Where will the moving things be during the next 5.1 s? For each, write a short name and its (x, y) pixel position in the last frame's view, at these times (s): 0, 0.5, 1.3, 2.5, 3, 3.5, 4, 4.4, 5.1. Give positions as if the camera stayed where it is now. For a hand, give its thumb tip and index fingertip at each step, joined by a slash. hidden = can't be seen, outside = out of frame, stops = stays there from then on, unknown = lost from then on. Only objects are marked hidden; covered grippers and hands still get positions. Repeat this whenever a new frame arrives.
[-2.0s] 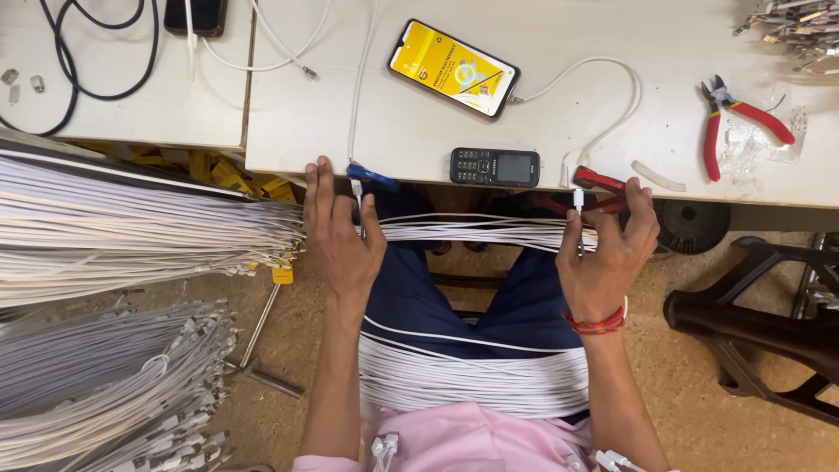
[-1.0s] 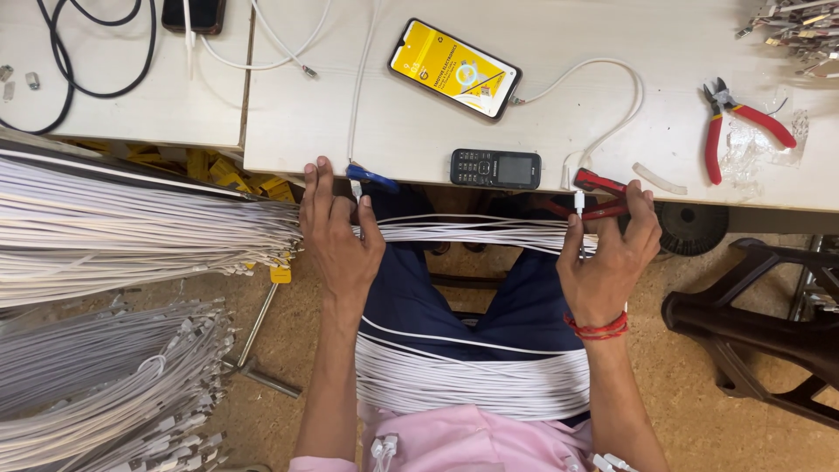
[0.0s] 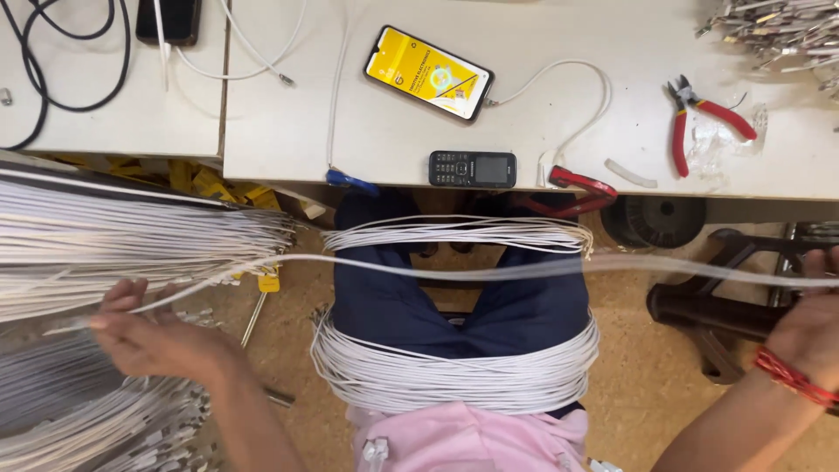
white USB cable: (465, 275) (460, 250) hidden hidden hidden hidden hidden hidden hidden
white USB cable: hidden hidden (458, 334) (466, 330) (470, 374) (459, 382) (461, 389) (468, 402) (468, 409)
left hand: (111, 311)/(148, 296) (265, 310)/(283, 311) (399, 316)/(432, 348) (186, 288)/(211, 273) (356, 211)/(360, 204) (342, 197)/(366, 199) (346, 195)/(369, 194) (342, 190)/(365, 189) (345, 189)/(368, 188)
right hand: outside (616, 296)/(612, 285) (481, 346)/(488, 338) (757, 313)/(748, 299) (619, 230)/(632, 211) (577, 218)/(565, 216) (581, 217)/(568, 215) (582, 211)/(566, 218) (571, 203)/(553, 212)

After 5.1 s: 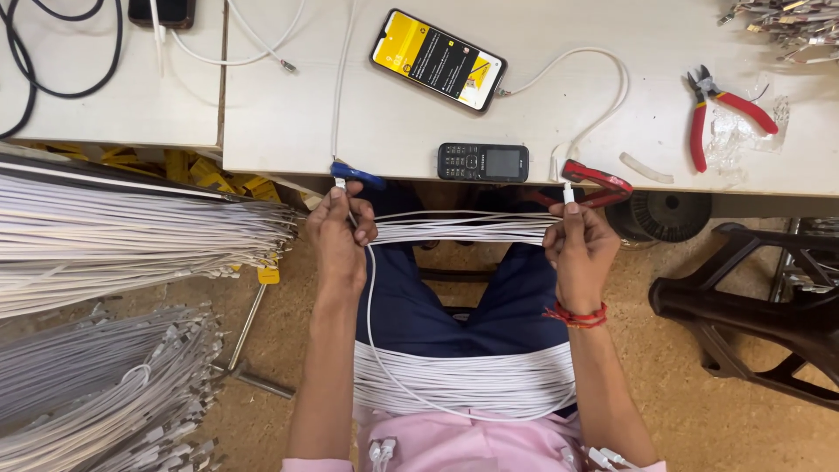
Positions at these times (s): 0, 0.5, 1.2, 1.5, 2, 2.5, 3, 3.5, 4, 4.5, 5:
white USB cable: (465, 416) (466, 422) (467, 421) (467, 420) (466, 422) (467, 427) (466, 433) (467, 434) (470, 454) (448, 270) (462, 242)
left hand: (336, 188)/(360, 187) (337, 187)/(362, 188) (336, 184)/(363, 187) (337, 185)/(366, 191) (341, 186)/(367, 195) (341, 187)/(367, 196) (340, 186)/(363, 197) (341, 185)/(365, 197) (334, 233)/(357, 234) (27, 373)/(52, 342) (275, 293)/(277, 295)
right hand: (571, 203)/(551, 212) (569, 196)/(547, 205) (568, 197)/(543, 206) (570, 197)/(541, 208) (569, 198)/(540, 209) (569, 198)/(540, 210) (569, 199)/(540, 210) (570, 199)/(541, 210) (582, 225)/(557, 235) outside/(819, 254) (573, 316)/(565, 306)

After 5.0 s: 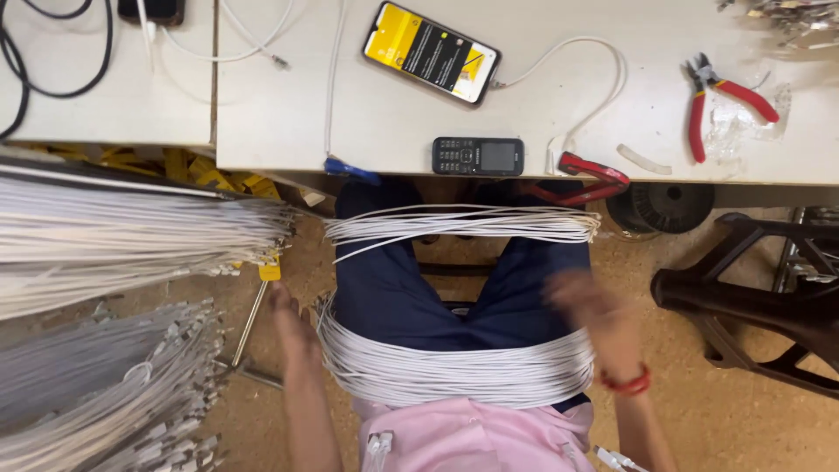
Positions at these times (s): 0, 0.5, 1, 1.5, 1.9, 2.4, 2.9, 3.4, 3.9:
white USB cable: hidden (459, 345) (460, 354) (462, 364) (469, 329) (479, 352) (466, 352) stops
left hand: (274, 287)/(277, 290) (362, 309)/(371, 315) (300, 347)/(317, 350) (146, 383)/(174, 379) (214, 274)/(241, 273) (325, 198)/(350, 206) (335, 181)/(360, 193) (340, 178)/(363, 192) (333, 183)/(358, 192)
right hand: (571, 304)/(564, 293) (474, 354)/(479, 347) (548, 355)/(566, 347) (761, 302)/(795, 320) (783, 316)/(771, 303) (699, 230)/(689, 219) (566, 232)/(548, 228) (561, 227)/(543, 223) (553, 234)/(536, 231)

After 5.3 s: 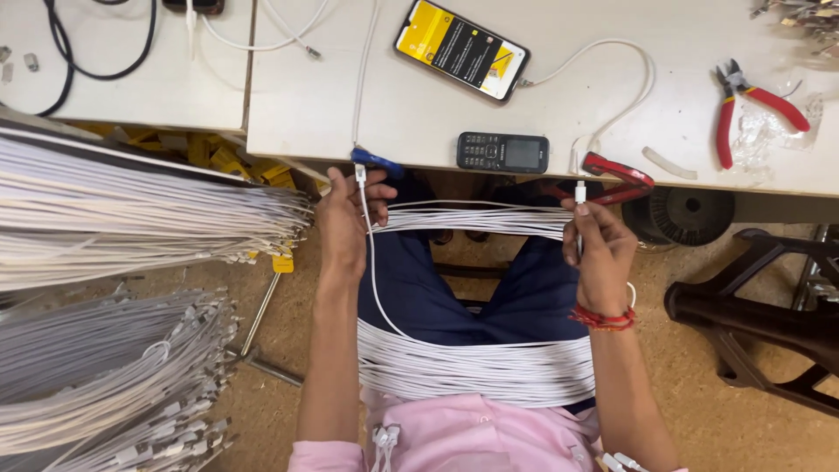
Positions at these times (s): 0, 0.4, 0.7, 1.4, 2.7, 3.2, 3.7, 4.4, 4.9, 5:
left hand: (333, 167)/(382, 177) (349, 181)/(383, 190) (353, 182)/(382, 193) (350, 188)/(376, 192) (359, 195)/(359, 203) stops
right hand: (580, 206)/(564, 205) (582, 205)/(566, 205) (584, 204)/(569, 204) (580, 194)/(571, 194) (581, 212)/(589, 222) (579, 216)/(589, 222) stops

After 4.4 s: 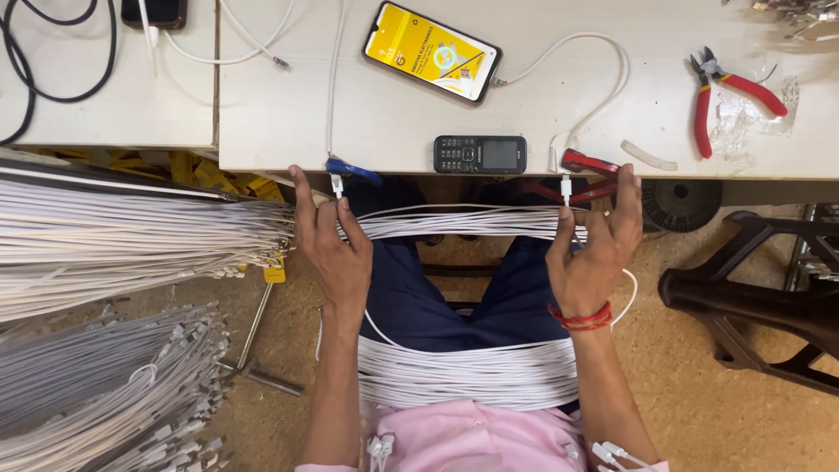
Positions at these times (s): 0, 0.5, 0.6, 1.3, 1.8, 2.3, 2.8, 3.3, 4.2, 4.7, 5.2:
white USB cable: (469, 359) (469, 360) (470, 359) (471, 363) (472, 362) (469, 360) (468, 358) (468, 357) (467, 357) (476, 363) (461, 225)
left hand: (341, 202)/(344, 210) (338, 203)/(343, 207) (338, 203)/(343, 206) (340, 202)/(345, 208) (339, 202)/(344, 207) (339, 203)/(343, 208) (339, 204)/(343, 213) (340, 205)/(343, 215) (338, 202)/(342, 211) (344, 223)/(355, 236) (84, 343)/(130, 324)
right hand: (565, 211)/(570, 221) (566, 210)/(570, 221) (566, 210)/(570, 221) (564, 202)/(570, 216) (565, 203)/(570, 214) (565, 200)/(570, 210) (564, 200)/(571, 210) (562, 200)/(572, 204) (565, 202)/(578, 212) (636, 216)/(637, 228) unknown

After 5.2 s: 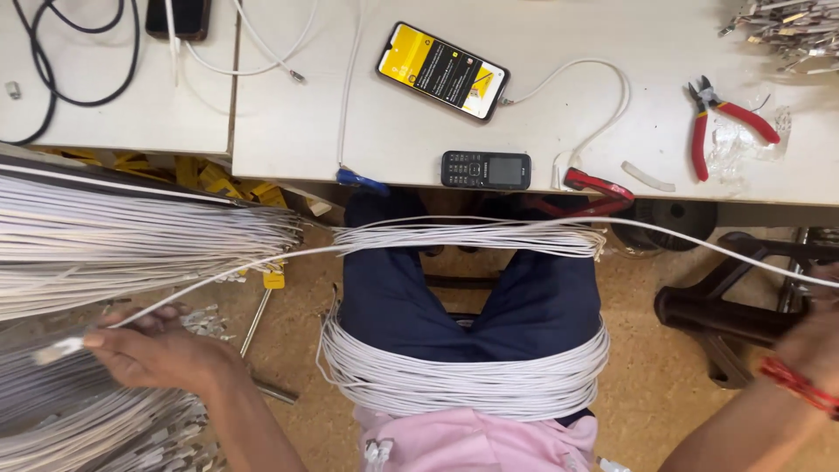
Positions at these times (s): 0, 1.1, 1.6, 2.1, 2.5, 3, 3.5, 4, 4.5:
white USB cable: hidden (472, 370) (463, 358) (479, 363) (483, 352) (499, 342) (472, 380) (472, 376) (473, 372)
left hand: (96, 335)/(140, 317) (358, 299)/(364, 285) (412, 369)/(430, 393) (218, 352)/(243, 355) (168, 316)/(212, 300) (292, 259)/(311, 260) (349, 218)/(375, 224) (342, 194)/(373, 206) (343, 187)/(371, 199)

